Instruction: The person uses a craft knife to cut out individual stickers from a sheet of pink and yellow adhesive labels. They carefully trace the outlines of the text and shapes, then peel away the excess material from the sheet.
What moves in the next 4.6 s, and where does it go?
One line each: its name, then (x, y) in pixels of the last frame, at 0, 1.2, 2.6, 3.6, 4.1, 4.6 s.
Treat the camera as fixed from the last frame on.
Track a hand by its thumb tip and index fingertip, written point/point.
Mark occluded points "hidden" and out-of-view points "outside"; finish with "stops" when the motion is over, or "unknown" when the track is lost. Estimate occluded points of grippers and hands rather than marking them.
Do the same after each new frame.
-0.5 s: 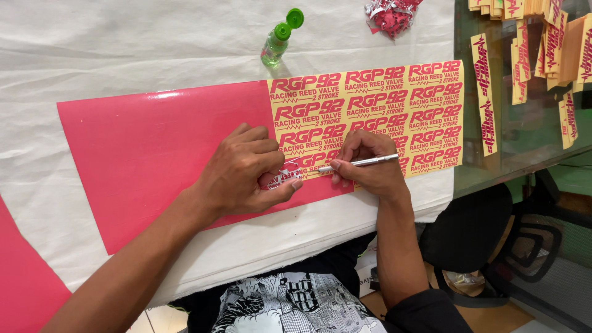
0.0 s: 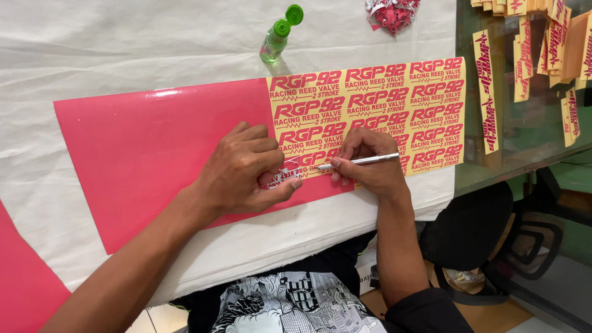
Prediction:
silver craft knife: (359, 161) (356, 186) (365, 188) (349, 160) (352, 159) (352, 157)
left hand: (299, 179)/(261, 181) (300, 181)/(263, 182) (291, 176)/(258, 182) (281, 181)/(252, 181) (279, 180)/(248, 182) (279, 180)/(247, 182)
right hand: (330, 161)/(344, 162) (329, 178)/(346, 181) (347, 179)/(361, 185) (331, 154)/(342, 158) stops

